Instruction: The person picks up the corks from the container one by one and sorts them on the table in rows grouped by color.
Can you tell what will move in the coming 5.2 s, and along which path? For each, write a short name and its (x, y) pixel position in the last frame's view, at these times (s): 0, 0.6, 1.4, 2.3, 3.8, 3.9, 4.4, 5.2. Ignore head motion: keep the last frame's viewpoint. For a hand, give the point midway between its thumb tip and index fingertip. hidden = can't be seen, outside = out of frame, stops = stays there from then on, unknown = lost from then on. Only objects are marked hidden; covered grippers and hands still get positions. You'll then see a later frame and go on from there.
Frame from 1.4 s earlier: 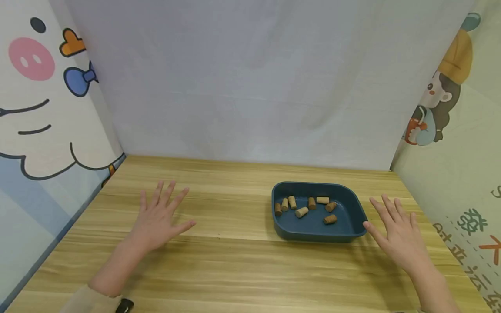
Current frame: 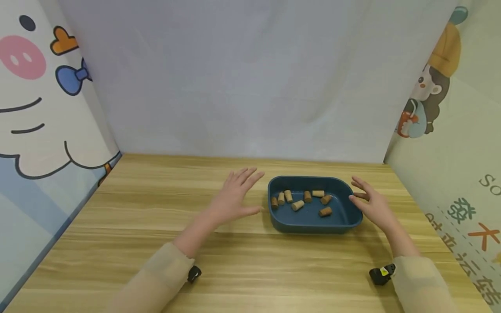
dark brown cork: (274, 203) (274, 203) hidden (279, 197) (248, 186) (247, 188) (248, 191) (248, 192)
left hand: (259, 187) (274, 190) (274, 196) (277, 196) (247, 187) (246, 188) (245, 188) (249, 182)

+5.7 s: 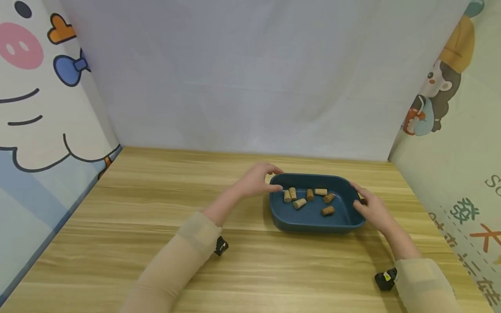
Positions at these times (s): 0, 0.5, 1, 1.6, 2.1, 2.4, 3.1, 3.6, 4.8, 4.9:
dark brown cork: (310, 195) (310, 195) (310, 195) (310, 196) (310, 200) (310, 198) (300, 184) (278, 181) (235, 177) (234, 181)
left hand: (278, 179) (300, 185) (306, 190) (306, 195) (306, 197) (307, 195) (296, 184) (276, 180) (233, 177) (233, 178)

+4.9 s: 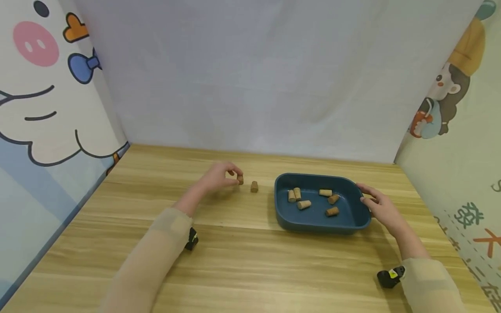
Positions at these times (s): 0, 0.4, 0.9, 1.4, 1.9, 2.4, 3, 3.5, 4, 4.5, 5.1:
left hand: (239, 177) (241, 180) (242, 183) (242, 179) (255, 174) (284, 183) (313, 199) (323, 205) (327, 210) (326, 212) (318, 204)

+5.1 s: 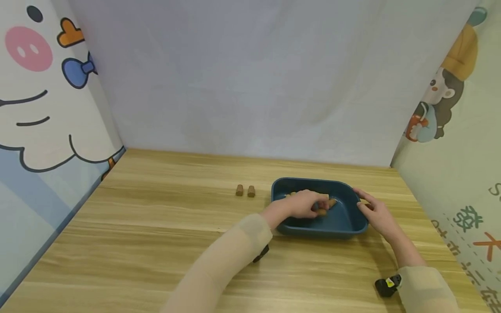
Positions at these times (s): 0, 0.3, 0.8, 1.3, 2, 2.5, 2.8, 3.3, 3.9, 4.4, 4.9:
dark brown cork: (322, 212) (315, 205) (308, 199) (294, 191) (256, 183) (233, 181) (228, 185) (228, 189) stops
left hand: (316, 209) (310, 201) (303, 198) (291, 191) (256, 183) (234, 181) (229, 183) (227, 187) (228, 186) (242, 182) (277, 186)

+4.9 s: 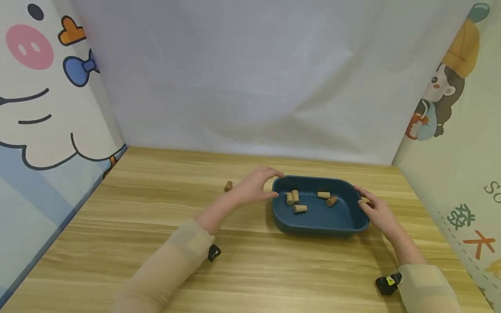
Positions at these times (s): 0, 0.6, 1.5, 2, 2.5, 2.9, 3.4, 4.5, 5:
dark brown cork: (332, 202) (332, 202) (332, 202) (325, 205) (318, 207) (318, 206) (317, 202) (254, 176) (222, 177)
left hand: (277, 184) (315, 193) (325, 207) (320, 205) (315, 207) (315, 207) (312, 202) (254, 175) (224, 175)

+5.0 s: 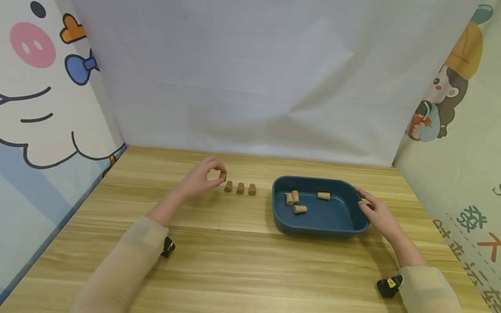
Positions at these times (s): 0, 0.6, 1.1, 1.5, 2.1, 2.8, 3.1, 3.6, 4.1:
left hand: (224, 175) (218, 181) (217, 183) (218, 179) (243, 176) (285, 192) (295, 198) (299, 203) (298, 206)

